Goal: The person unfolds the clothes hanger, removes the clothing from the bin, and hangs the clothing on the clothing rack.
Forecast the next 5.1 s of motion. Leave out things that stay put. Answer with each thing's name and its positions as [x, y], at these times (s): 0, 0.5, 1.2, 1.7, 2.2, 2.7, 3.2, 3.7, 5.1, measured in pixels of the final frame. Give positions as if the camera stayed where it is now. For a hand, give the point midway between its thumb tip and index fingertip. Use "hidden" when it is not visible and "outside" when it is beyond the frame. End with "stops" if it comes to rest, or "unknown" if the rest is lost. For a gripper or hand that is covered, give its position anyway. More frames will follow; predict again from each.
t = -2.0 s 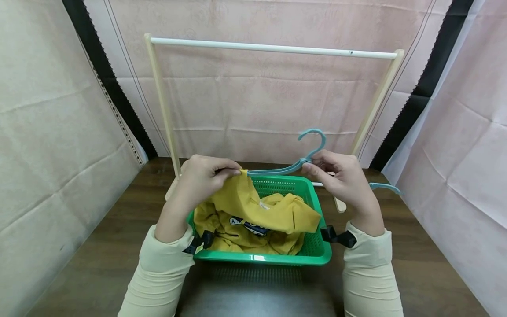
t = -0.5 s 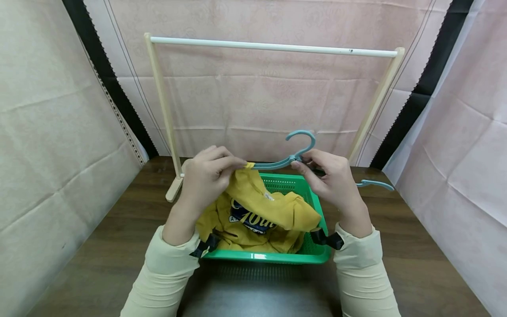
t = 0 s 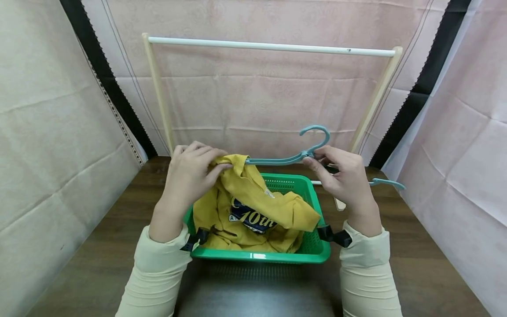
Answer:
light blue clothes hanger: [307, 154] [318, 152] [300, 158] [279, 166] [276, 166] [265, 170] [257, 162] [247, 155] [226, 143]
left hand: [228, 162] [217, 163] [234, 167] [256, 171] [253, 178] [260, 174] [252, 167] [244, 161] [226, 150]
right hand: [304, 161] [316, 158] [297, 167] [279, 173] [275, 173] [262, 175] [269, 170] [261, 191] [266, 206]

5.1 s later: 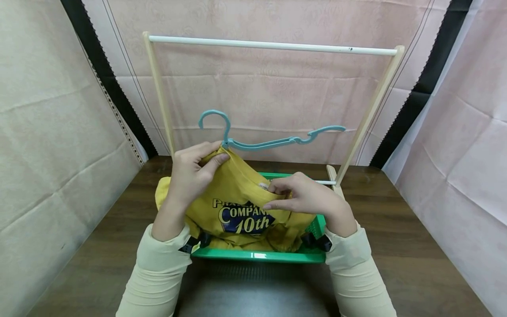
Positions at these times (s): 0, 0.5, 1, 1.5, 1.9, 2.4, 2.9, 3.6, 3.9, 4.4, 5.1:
light blue clothes hanger: [227, 143] [211, 138] [210, 143] [212, 148] [207, 146] [208, 147] [206, 148] [216, 158] [229, 159] [228, 152] [242, 159]
left hand: [227, 150] [213, 145] [209, 149] [209, 155] [204, 154] [204, 155] [203, 156] [212, 165] [225, 167] [225, 161] [239, 167]
right hand: [267, 205] [286, 193] [308, 178] [318, 177] [319, 175] [319, 174] [317, 175] [315, 169] [295, 170] [292, 170] [287, 172]

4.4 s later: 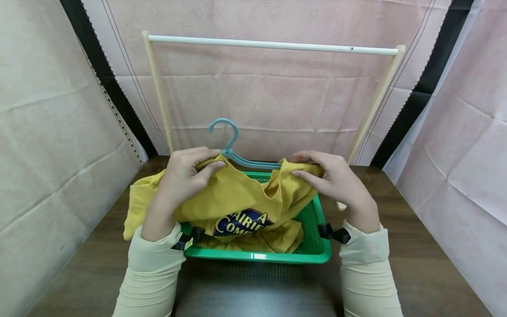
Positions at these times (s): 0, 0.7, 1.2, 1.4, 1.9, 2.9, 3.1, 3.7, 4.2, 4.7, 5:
light blue clothes hanger: [227, 152] [242, 159] [259, 167] [252, 163] [256, 164] [257, 166] [253, 162] [252, 158] [269, 137] [284, 102] [293, 78]
yellow printed T-shirt: [241, 217] [244, 218] [246, 220] [244, 220] [245, 220] [245, 221] [245, 220] [245, 218] [249, 208] [259, 184] [265, 169]
left hand: [224, 161] [238, 168] [252, 173] [247, 171] [251, 172] [238, 182] [234, 179] [232, 176] [209, 149] [217, 153] [220, 158]
right hand: [292, 170] [286, 173] [272, 175] [280, 175] [282, 181] [277, 181] [282, 179] [296, 179] [305, 161] [317, 131] [325, 106]

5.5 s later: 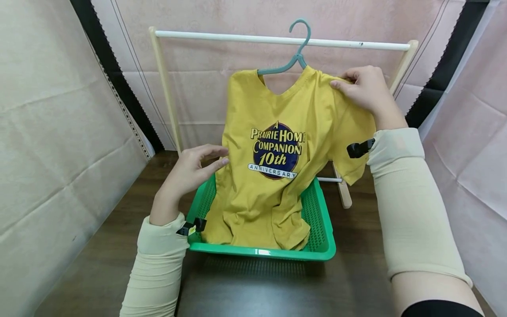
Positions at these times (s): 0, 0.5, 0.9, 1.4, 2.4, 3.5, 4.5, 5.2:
light blue clothes hanger: [298, 56] [293, 67] stops
left hand: [226, 157] [226, 158] [226, 159] [229, 154] [234, 178] [231, 170] [235, 134] [241, 174]
right hand: [332, 82] [328, 90] [328, 93] [319, 90] [297, 171] [302, 164] [303, 144] [281, 168]

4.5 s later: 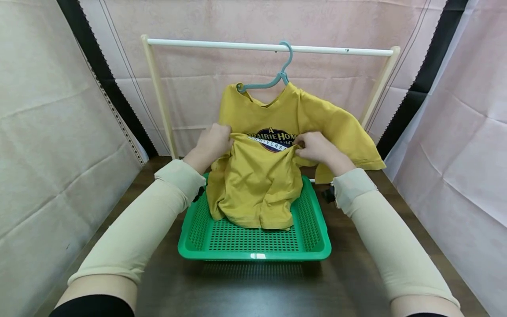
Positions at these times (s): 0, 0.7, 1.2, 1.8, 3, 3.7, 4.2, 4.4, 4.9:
left hand: [228, 138] [234, 177] [228, 181] [226, 178] [225, 144] [234, 166] [233, 177] [229, 180] [229, 165]
right hand: [295, 146] [274, 170] [276, 179] [282, 178] [290, 144] [275, 167] [272, 180] [277, 181] [281, 165]

